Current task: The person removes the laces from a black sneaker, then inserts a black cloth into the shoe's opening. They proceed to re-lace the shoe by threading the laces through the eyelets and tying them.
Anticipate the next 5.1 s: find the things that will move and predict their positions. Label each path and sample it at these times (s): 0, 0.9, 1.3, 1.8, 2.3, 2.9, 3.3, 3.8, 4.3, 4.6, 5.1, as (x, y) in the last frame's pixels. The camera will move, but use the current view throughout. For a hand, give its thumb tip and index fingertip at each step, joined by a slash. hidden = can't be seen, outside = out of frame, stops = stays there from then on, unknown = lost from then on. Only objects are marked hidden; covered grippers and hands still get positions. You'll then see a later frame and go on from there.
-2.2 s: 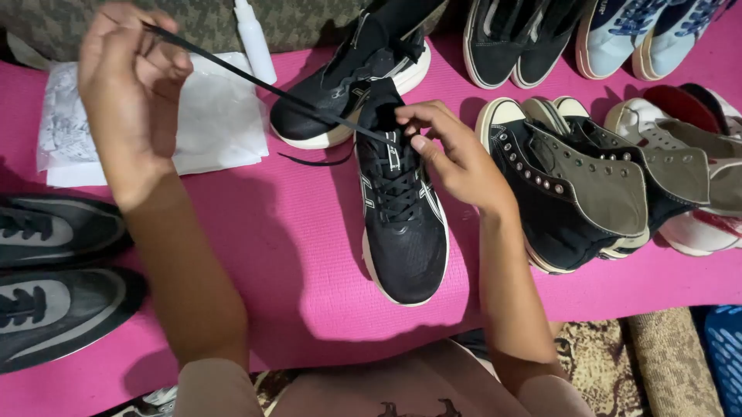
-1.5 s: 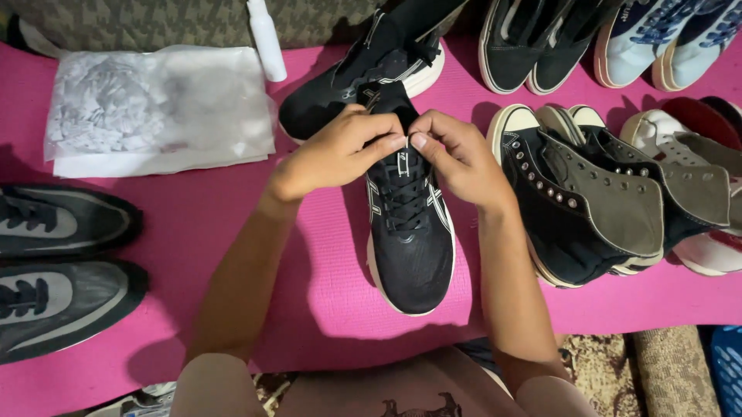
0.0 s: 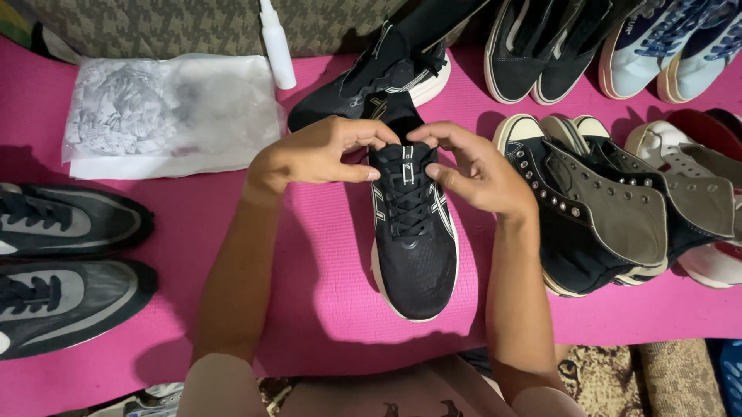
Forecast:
black shoelace: (406, 171) (390, 157) (391, 157) (397, 163) (383, 201) (410, 196) (408, 198) (417, 124) (405, 110) (402, 105) (413, 108)
left hand: (377, 176)/(397, 146) (377, 172)/(381, 144) (379, 163)/(388, 152) (400, 170)/(410, 164) (342, 259)/(363, 276) (444, 211)/(396, 182) (401, 191)/(395, 200) (425, 88)/(408, 115) (397, 109)/(402, 116) (378, 109)/(385, 108) (401, 116)/(417, 103)
right hand: (427, 168)/(411, 132) (417, 166)/(421, 153) (412, 165)/(418, 161) (411, 162)/(409, 159) (436, 131)/(426, 122) (427, 131)/(416, 130) (430, 143)/(415, 133) (411, 149)/(424, 56) (404, 122)/(414, 100) (420, 112)/(423, 97) (429, 103)/(426, 95)

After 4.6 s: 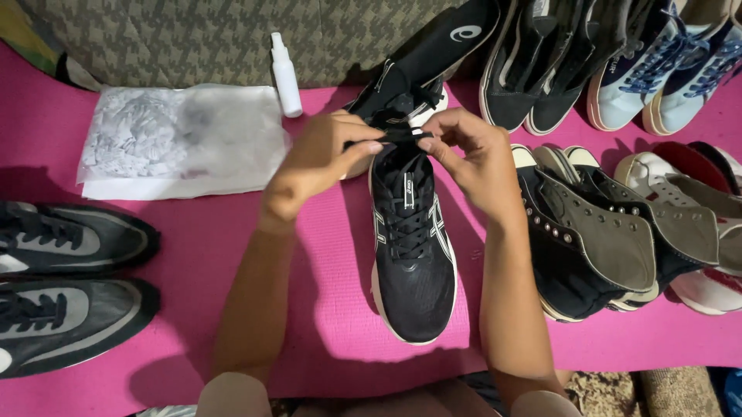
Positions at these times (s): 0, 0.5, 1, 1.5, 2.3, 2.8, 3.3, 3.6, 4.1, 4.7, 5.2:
black running sneaker: (378, 100) (378, 100) (378, 100) (378, 100) (378, 100) (378, 100) (378, 100) (376, 114) (376, 117) (381, 123) (369, 110)
black insole with white logo: (445, 49) (445, 49) (445, 49) (445, 49) (445, 49) (445, 49) (445, 49) (445, 49) (435, 46) (430, 42) (386, 23)
black shoelace: (402, 137) (413, 140) (410, 139) (399, 147) (401, 165) (411, 163) (404, 156) (409, 226) stops
left hand: (381, 140)/(387, 140) (402, 147)/(417, 136) (418, 155)/(420, 140) (395, 163)/(406, 119) (392, 163)/(394, 168) (398, 158)/(388, 171) (389, 136)/(395, 143) (365, 151)/(344, 96) (345, 178)/(331, 111) (350, 189)/(333, 113) (356, 180)/(319, 113)
right hand: (420, 144)/(423, 130) (428, 136)/(426, 129) (418, 146)/(418, 138) (410, 155)/(406, 151) (413, 165)/(412, 162) (439, 147)/(420, 149) (433, 164)/(405, 149) (438, 127)/(427, 106) (416, 138)/(405, 131) (400, 156)/(390, 144) (400, 152)/(394, 134)

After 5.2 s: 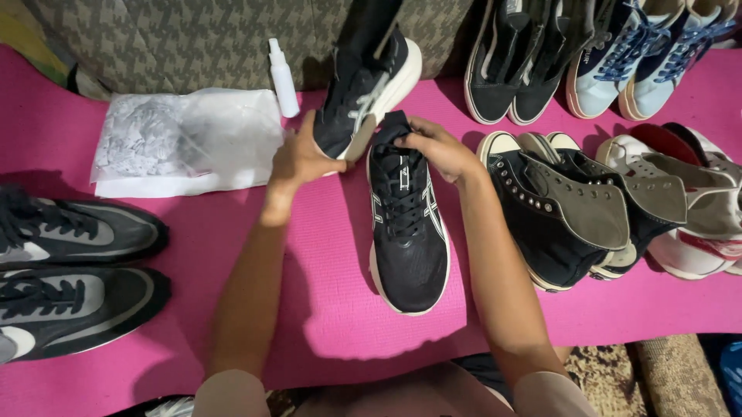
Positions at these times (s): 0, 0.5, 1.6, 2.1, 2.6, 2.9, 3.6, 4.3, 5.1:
black running sneaker: (407, 215) (379, 166) (362, 116) stops
black running sneaker: (359, 98) (288, 71) (373, 224) (365, 222) (346, 235) (347, 240) (340, 249) (339, 266) (350, 233)
black insole with white logo: (371, 21) hidden (449, 146) (438, 137) (409, 140) (411, 142) (404, 139) (424, 138) (449, 180)
bundled black shoelace: hidden hidden (427, 208) (426, 203) (409, 192) (456, 243) (423, 229) (417, 236) (417, 236)
black shoelace: (405, 211) (379, 143) (358, 99) stops
left hand: (352, 171)/(315, 111) (310, 162)/(247, 89) (352, 289)/(322, 211) (351, 284)/(311, 222) (336, 302)/(292, 233) (312, 290)/(299, 218) (353, 222)/(350, 210) (366, 227)/(362, 219) (352, 254)/(341, 232)
right hand: (391, 141)/(385, 125) (420, 100)/(430, 95) (455, 89)/(422, 95) (409, 223)/(429, 178) (429, 205)/(427, 198) (496, 247)/(499, 236) (455, 227)/(453, 213) (393, 220)/(359, 180) (410, 227)/(393, 183)

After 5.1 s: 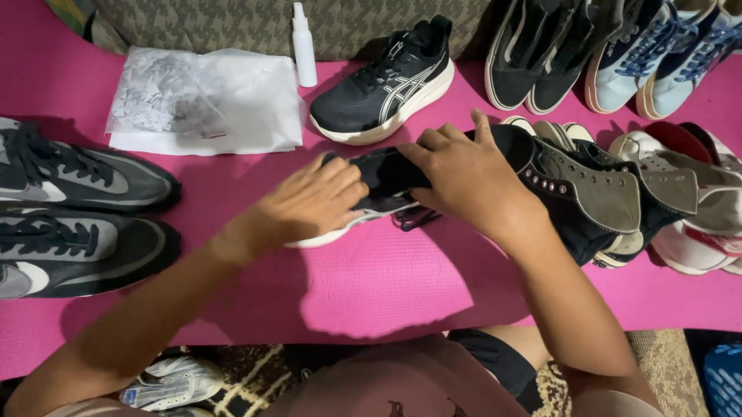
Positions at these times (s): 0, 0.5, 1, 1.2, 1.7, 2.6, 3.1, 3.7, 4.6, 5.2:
black running sneaker: (365, 195) (365, 195) (355, 189) (355, 186) (349, 184) (355, 197) (357, 197) (352, 193) (383, 197) (382, 204)
black insole with white logo: (464, 156) (462, 149) (446, 118) (432, 128) (435, 122) (432, 119) (430, 121) (383, 141) (402, 129) (384, 155)
left hand: (363, 219)/(354, 196) (351, 211)/(349, 200) (359, 204)/(351, 193) (363, 201)/(354, 192) (359, 194)/(353, 178) (370, 193)/(360, 185) (368, 190)/(368, 182) (358, 164)/(359, 173) (398, 187)/(410, 189) (397, 214)/(411, 197)
right hand: (421, 198)/(409, 154) (419, 188)/(415, 183) (396, 165)/(405, 168) (378, 177)/(379, 181) (380, 172)/(388, 171) (402, 172)/(402, 169) (391, 173)/(404, 171) (375, 164)/(383, 168) (423, 114)/(402, 83) (407, 151)/(386, 128)

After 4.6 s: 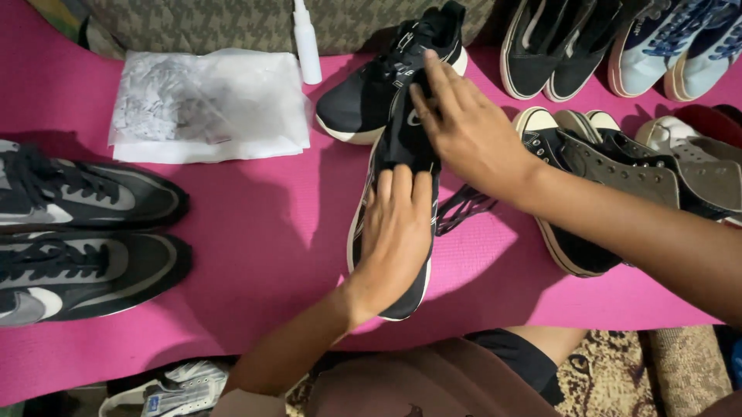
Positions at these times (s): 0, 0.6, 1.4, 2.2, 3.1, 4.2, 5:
black insole with white logo: (412, 130) (392, 160) hidden hidden hidden hidden hidden
left hand: (412, 197)/(425, 198) (411, 223)/(425, 206) (391, 223)/(405, 202) (394, 222)/(407, 201) (395, 216)/(402, 195) (402, 219)/(404, 218) (409, 223)/(413, 215)
right hand: (435, 116)/(411, 84) (420, 157)/(396, 134) (425, 147)/(433, 159) (429, 158)/(434, 156) (400, 180)/(370, 148) (418, 149)/(426, 157) (401, 135)/(403, 147)

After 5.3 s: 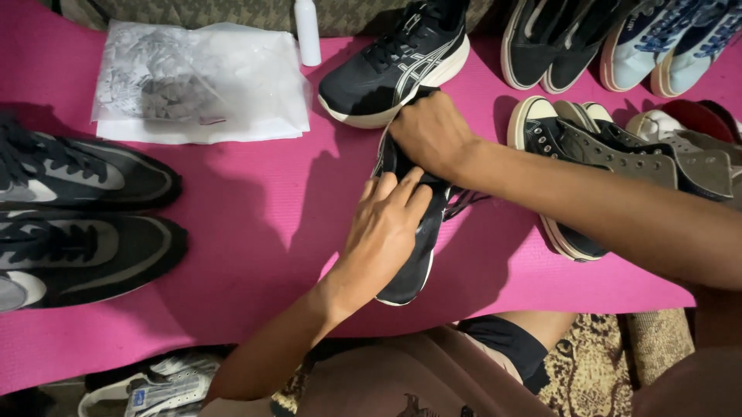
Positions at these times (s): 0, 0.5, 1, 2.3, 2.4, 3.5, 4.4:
left hand: (418, 201)/(424, 196) (402, 200)/(416, 202) (411, 206)/(419, 197) (410, 201)/(423, 204) (410, 200)/(423, 203) (402, 201)/(418, 195) (397, 208)/(415, 207)
right hand: (407, 124)/(411, 142) (405, 122)/(408, 137) (425, 149)/(421, 149) (410, 120)/(418, 123) (406, 122)/(411, 122) (410, 121)/(415, 124) (432, 115)/(409, 113)

